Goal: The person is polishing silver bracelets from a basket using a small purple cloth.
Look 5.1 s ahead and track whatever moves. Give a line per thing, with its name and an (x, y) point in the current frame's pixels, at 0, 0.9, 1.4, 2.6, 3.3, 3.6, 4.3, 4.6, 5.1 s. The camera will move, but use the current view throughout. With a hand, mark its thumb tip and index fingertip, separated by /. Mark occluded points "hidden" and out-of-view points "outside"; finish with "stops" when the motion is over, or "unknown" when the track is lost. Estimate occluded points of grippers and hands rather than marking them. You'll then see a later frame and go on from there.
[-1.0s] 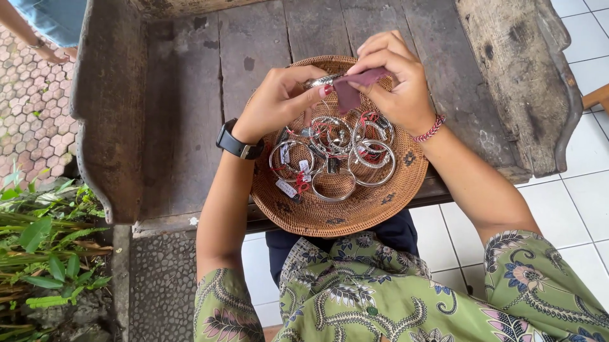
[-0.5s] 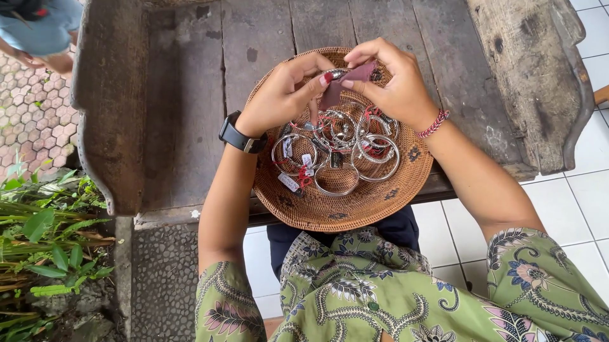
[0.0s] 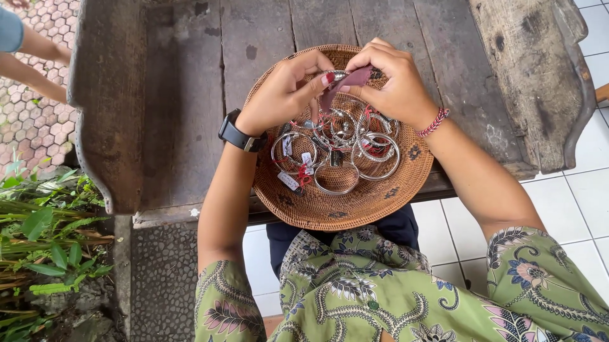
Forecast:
small purple polishing cloth: (346, 84) (344, 77) (342, 76) (346, 71) (345, 73) (344, 72) stops
silver bracelet: (340, 78) (356, 92) (353, 94) stops
left hand: (333, 76)/(331, 84) (329, 85)/(324, 95) (346, 97)/(325, 93) (342, 89)/(321, 89) (342, 93)/(322, 88) (339, 93)/(320, 86) (337, 92)/(321, 87) (337, 95)/(325, 89) (331, 92)/(325, 85)
right hand: (335, 88)/(348, 74) (350, 75)/(347, 71) (350, 73)/(342, 67) (346, 83)/(350, 74) (346, 83)/(351, 76) (345, 82)/(349, 77) (344, 82)/(348, 78) (339, 86)/(347, 87) (343, 81)/(343, 79)

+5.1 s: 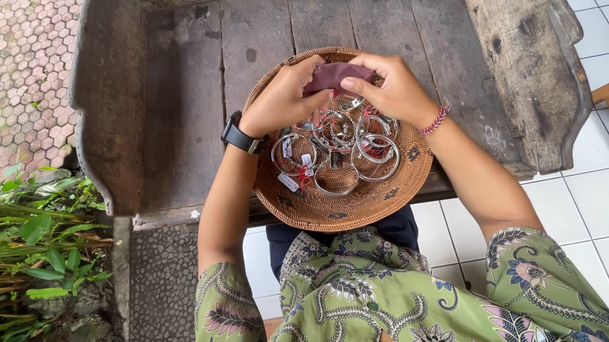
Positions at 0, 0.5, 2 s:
right hand: (341, 83)/(342, 82) (347, 76)/(338, 63) (342, 86)/(343, 85)

